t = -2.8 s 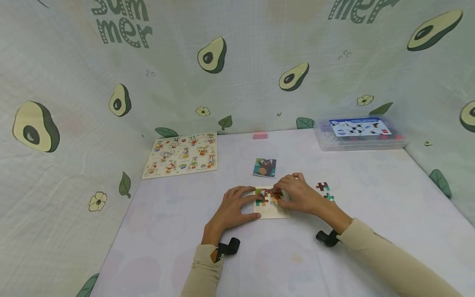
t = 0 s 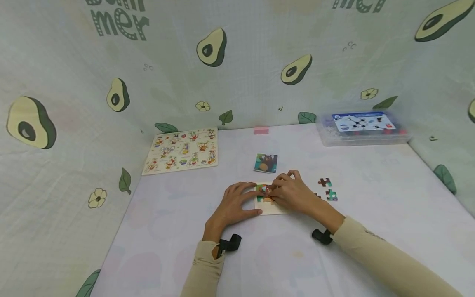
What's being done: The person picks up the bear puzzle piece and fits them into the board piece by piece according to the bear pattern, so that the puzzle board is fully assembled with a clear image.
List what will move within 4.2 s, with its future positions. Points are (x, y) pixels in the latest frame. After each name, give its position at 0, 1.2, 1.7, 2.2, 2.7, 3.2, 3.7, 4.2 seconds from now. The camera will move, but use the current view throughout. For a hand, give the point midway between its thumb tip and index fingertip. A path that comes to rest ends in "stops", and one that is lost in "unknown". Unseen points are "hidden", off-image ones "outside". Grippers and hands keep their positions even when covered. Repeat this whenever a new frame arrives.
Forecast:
dark brown and green puzzle piece: (324, 181) (324, 181) (324, 181) (326, 182) (325, 182) (323, 178) (316, 178) (302, 182)
right hand: (272, 200) (279, 196) (315, 183) (332, 183) (334, 185) (332, 182) (324, 182) (310, 186)

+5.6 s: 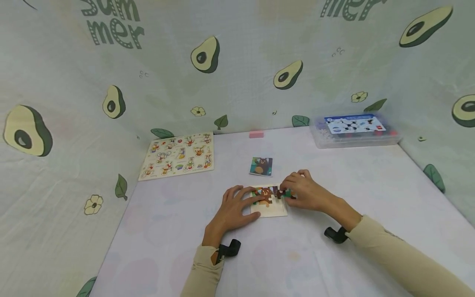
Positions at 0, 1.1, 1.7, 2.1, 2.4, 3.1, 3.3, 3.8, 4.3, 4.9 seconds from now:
teal and orange corner puzzle piece: (289, 195) (289, 195) (289, 195) (289, 195) (290, 194) (290, 196) (285, 197) (276, 199) (267, 202) (260, 205)
left hand: (263, 207) (263, 207) (268, 205) (275, 206) (270, 206) (264, 209) unknown
right hand: (286, 197) (279, 201) (287, 195) (298, 194) (295, 197) (295, 198) (291, 199) (279, 202) (268, 205) (264, 209)

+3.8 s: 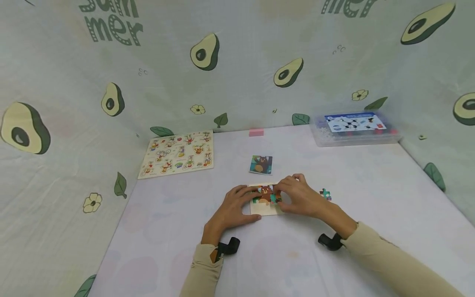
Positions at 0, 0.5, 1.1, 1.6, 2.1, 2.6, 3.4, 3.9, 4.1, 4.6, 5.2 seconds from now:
teal and orange corner puzzle piece: (275, 198) (267, 201) (260, 204) stops
orange and brown edge puzzle piece: hidden (307, 196) (307, 196) (307, 196) (307, 196) (307, 196) (307, 196) (307, 197) (306, 197) (298, 197) (288, 199)
right hand: (278, 201) (268, 204) (264, 208) (261, 209) (260, 211) (276, 201) (310, 199) (313, 200) (312, 200) (304, 200) (292, 203)

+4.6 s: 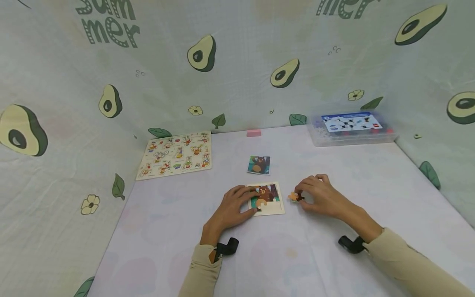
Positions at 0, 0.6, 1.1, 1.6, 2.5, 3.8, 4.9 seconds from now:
orange and brown edge puzzle piece: (295, 196) (285, 199) (275, 201) (270, 204) (266, 205) stops
right hand: (301, 200) (290, 202) (278, 205) (274, 207) (270, 208) (289, 202) (319, 196)

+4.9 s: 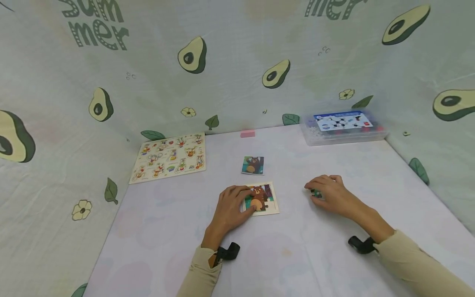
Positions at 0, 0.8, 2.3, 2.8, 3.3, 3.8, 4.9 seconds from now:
teal and purple corner puzzle piece: (316, 193) (317, 193) (291, 198) (285, 199) (277, 201) (274, 202) (270, 204)
right hand: (312, 195) (322, 195) (297, 200) (289, 201) (282, 203) (279, 204) (272, 207)

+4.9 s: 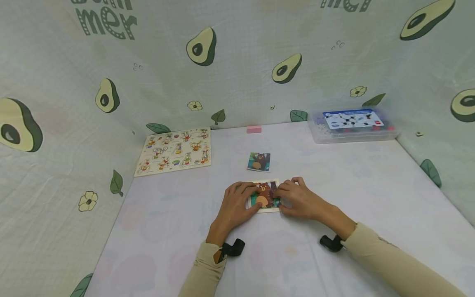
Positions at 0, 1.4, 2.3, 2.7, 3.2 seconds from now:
right hand: (279, 205) (280, 208) (280, 210) (285, 209) (291, 209)

